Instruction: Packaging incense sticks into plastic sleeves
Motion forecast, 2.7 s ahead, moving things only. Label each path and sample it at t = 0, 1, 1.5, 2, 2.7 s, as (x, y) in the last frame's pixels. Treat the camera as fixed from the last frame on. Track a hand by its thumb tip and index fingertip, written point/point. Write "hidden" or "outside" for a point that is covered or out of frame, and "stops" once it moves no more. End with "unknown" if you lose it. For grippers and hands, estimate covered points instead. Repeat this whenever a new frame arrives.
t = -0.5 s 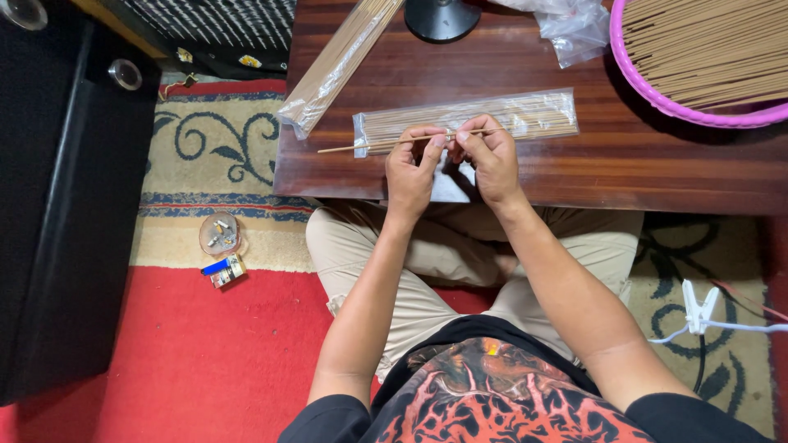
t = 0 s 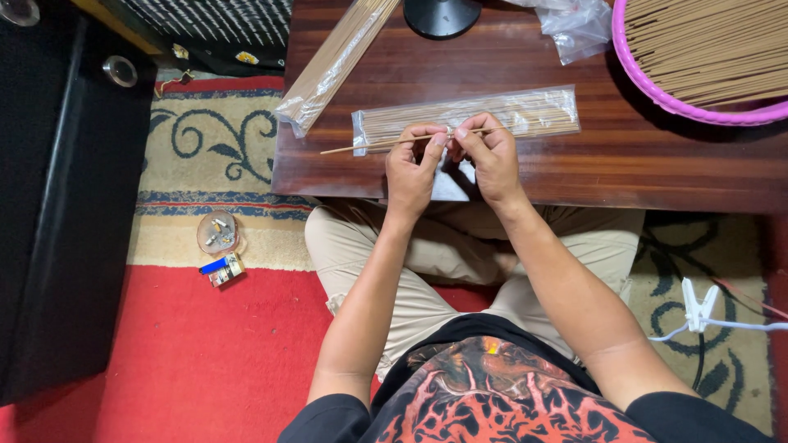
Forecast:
thin tan incense stick: (446, 135) (473, 131) (488, 133) (498, 130) (508, 129)
right hand: (459, 130)/(458, 131) (495, 128)/(493, 130) (513, 126)/(510, 129) (514, 124)/(512, 127) (504, 126)/(506, 127)

